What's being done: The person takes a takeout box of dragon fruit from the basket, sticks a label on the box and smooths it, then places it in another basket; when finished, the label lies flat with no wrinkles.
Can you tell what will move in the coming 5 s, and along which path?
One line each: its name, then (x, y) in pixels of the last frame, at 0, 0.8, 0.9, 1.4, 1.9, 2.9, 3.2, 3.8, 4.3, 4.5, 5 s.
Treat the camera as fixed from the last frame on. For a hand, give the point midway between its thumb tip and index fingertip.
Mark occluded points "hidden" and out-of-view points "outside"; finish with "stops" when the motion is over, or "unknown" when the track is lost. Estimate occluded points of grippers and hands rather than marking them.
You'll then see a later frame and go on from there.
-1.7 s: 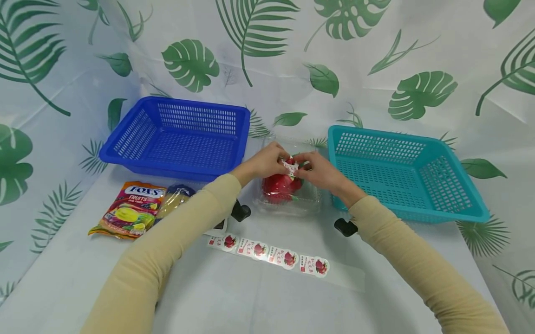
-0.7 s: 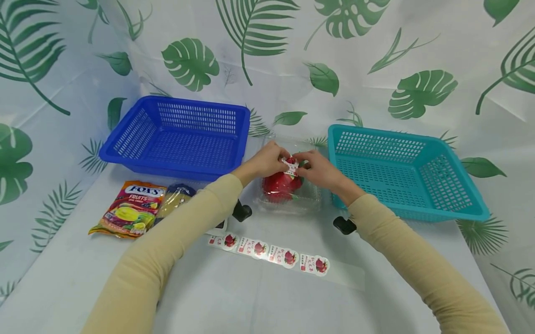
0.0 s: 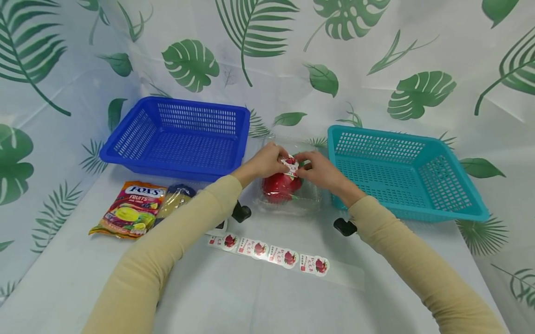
left hand: (297, 165) (297, 164) (297, 164) (298, 165) (298, 165) (296, 165) (295, 165) (297, 166) (296, 166) (294, 164) (282, 172)
right hand: (304, 165) (303, 167) (303, 166) (302, 166) (303, 165) (313, 162) (316, 166) (314, 172) unknown

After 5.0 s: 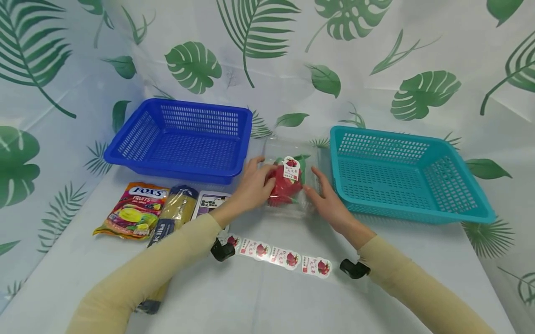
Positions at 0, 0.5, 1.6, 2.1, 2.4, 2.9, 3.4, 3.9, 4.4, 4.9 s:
clear plastic takeout box of dragon fruit: (288, 178) (290, 180) (290, 180) (290, 181) (290, 179) (292, 170) (306, 156) (322, 145) (358, 107) (358, 117)
white dragon fruit label sticker: (291, 168) (293, 171) (293, 170) (293, 171) (292, 170) (296, 159) (311, 145) (326, 133) (370, 94) (368, 105)
left hand: (284, 173) (282, 174) (282, 173) (282, 174) (282, 174) (284, 161) (296, 149) (308, 137) (327, 160) (351, 172)
right hand: (317, 176) (321, 178) (321, 180) (321, 179) (320, 178) (325, 170) (344, 155) (362, 140) (404, 109) (405, 118)

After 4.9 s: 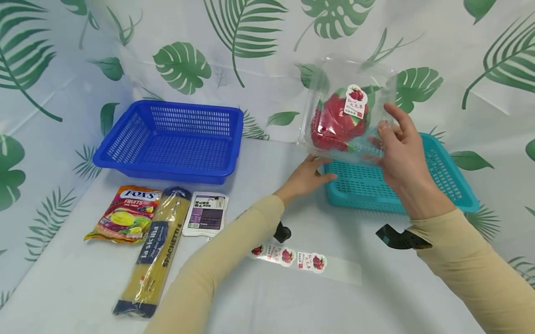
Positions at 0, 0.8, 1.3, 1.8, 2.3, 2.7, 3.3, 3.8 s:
clear plastic takeout box of dragon fruit: (346, 113) (373, 127) (392, 144) (395, 160) (388, 164) (381, 166) stops
white dragon fruit label sticker: (355, 101) (380, 115) (399, 132) (397, 147) (388, 153) (383, 157) (382, 161) (383, 161)
right hand: (391, 113) (417, 125) (435, 137) (435, 147) (424, 150) (415, 159) (409, 166) (411, 169)

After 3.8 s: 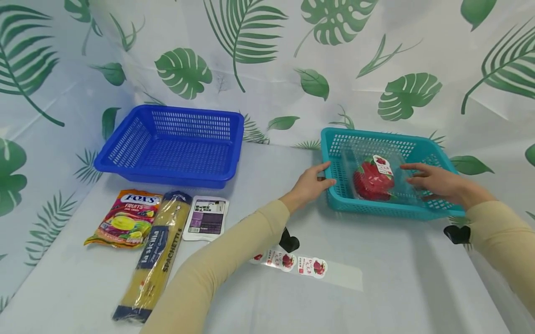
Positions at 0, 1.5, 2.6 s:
left hand: (341, 170) (341, 171) (330, 162)
right hand: (411, 174) (410, 175) (418, 165)

